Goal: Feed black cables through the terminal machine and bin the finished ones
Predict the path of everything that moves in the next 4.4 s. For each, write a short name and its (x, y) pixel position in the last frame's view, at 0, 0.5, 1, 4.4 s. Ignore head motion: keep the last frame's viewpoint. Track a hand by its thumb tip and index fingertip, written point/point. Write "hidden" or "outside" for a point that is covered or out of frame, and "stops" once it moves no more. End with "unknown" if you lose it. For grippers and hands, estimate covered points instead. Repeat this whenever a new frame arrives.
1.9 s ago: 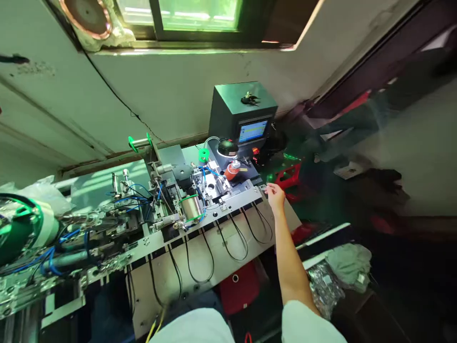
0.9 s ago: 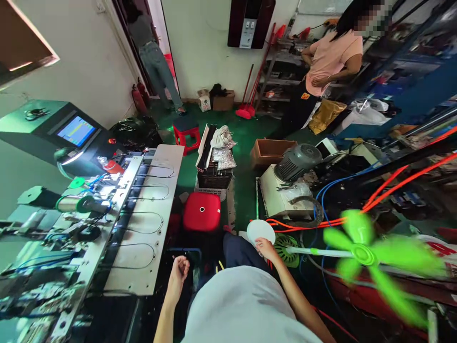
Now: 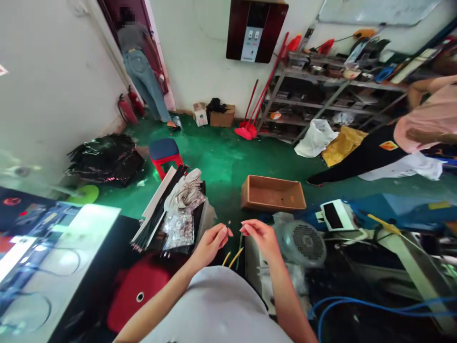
left hand: (227, 226)/(230, 237) (237, 137)/(239, 144) (195, 91)/(199, 102) unknown
right hand: (244, 224)/(240, 223) (238, 135)/(239, 140) (198, 95)/(200, 99) unknown

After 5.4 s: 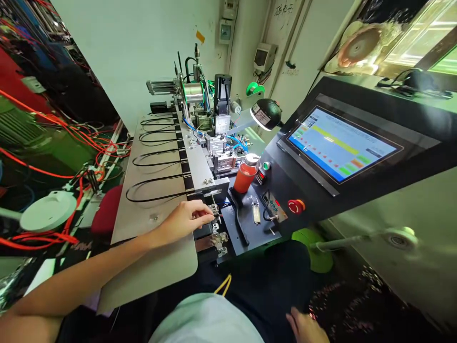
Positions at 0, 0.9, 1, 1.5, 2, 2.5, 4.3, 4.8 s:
black cable: hidden (141, 228) (138, 228) (138, 226) (134, 230) (133, 231) (172, 206) hidden
left hand: (213, 218)/(213, 221) (224, 228)/(223, 233) (222, 231)/(221, 237) (220, 211)/(218, 219) (210, 207)/(209, 217) (210, 206)/(210, 216) (171, 205)/(171, 217) unknown
right hand: (283, 310)/(285, 318) (228, 227)/(235, 236) (226, 232)/(236, 240) (226, 212)/(226, 219) (233, 212)/(233, 221) (226, 205)/(227, 215) (255, 216)/(249, 211) (257, 219)/(250, 213)

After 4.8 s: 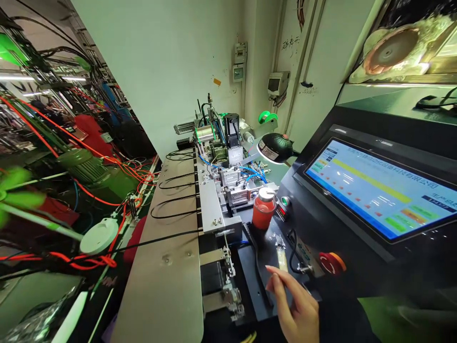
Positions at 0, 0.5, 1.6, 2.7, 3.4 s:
black cable: hidden hidden (153, 269) (144, 261) (139, 257)
right hand: (276, 279)/(266, 270) (259, 273)/(250, 267) (240, 260)/(239, 268) (232, 246)/(236, 260) (238, 245)/(238, 258)

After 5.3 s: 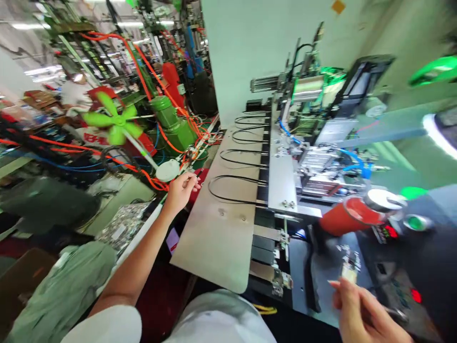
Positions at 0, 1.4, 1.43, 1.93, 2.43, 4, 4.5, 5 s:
black cable: hidden (199, 220) (199, 220) (199, 218) (200, 215) hidden (228, 193) (207, 204)
left hand: (196, 179)/(199, 181) (279, 229)/(275, 239) (279, 229)/(275, 238) (279, 228)/(276, 238) (279, 232)/(284, 231) unknown
right hand: (339, 285)/(334, 281) (322, 252)/(313, 261) (320, 252)/(312, 262) (306, 239)/(301, 252) (296, 230)/(295, 245) (341, 270)/(331, 289) (336, 267)/(324, 284) (306, 253)/(300, 260)

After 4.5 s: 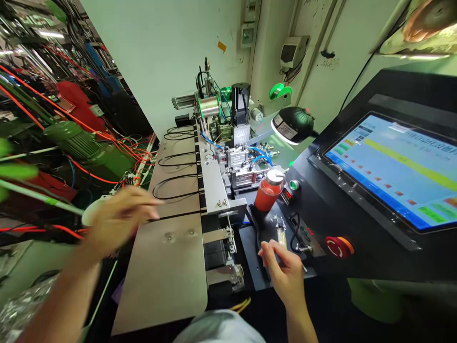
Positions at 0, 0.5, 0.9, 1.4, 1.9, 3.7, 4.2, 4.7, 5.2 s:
black cable: (171, 216) (145, 240) (153, 247) (142, 240) (143, 239) (147, 213) stops
black cable: hidden hidden hidden hidden hidden hidden hidden (150, 258) (146, 267)
left hand: (171, 199)/(182, 211) (233, 241)/(235, 245) (239, 241)/(237, 251) (225, 230)/(225, 240) (226, 229)/(227, 239) (90, 268)/(90, 271) (89, 216)/(101, 213) (237, 243)/(242, 240) (237, 242)/(236, 251)
right hand: (263, 244)/(262, 262) (243, 244)/(242, 252) (246, 242)/(244, 251) (251, 238)/(250, 248) (236, 226)/(239, 239) unknown

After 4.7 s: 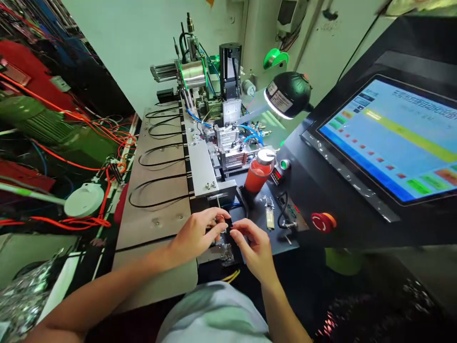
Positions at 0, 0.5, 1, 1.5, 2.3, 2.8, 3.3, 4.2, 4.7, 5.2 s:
black cable: (132, 247) (128, 257) (127, 254) (127, 252) (129, 235) (126, 238) (128, 237) hidden hidden (128, 228)
left hand: (226, 224)/(230, 221) (225, 224)/(225, 232) (214, 214)/(215, 222) (214, 213)/(215, 221) (214, 221)/(219, 217) (210, 219)/(216, 216) (207, 219)/(207, 221) unknown
right hand: (232, 229)/(228, 232) (233, 226)/(232, 237) (243, 216)/(242, 227) (237, 215)/(237, 228) (225, 209)/(227, 221) (231, 208)/(229, 219) (243, 218)/(235, 220) (253, 229)/(247, 231) (248, 229)/(241, 232) (230, 226)/(228, 233)

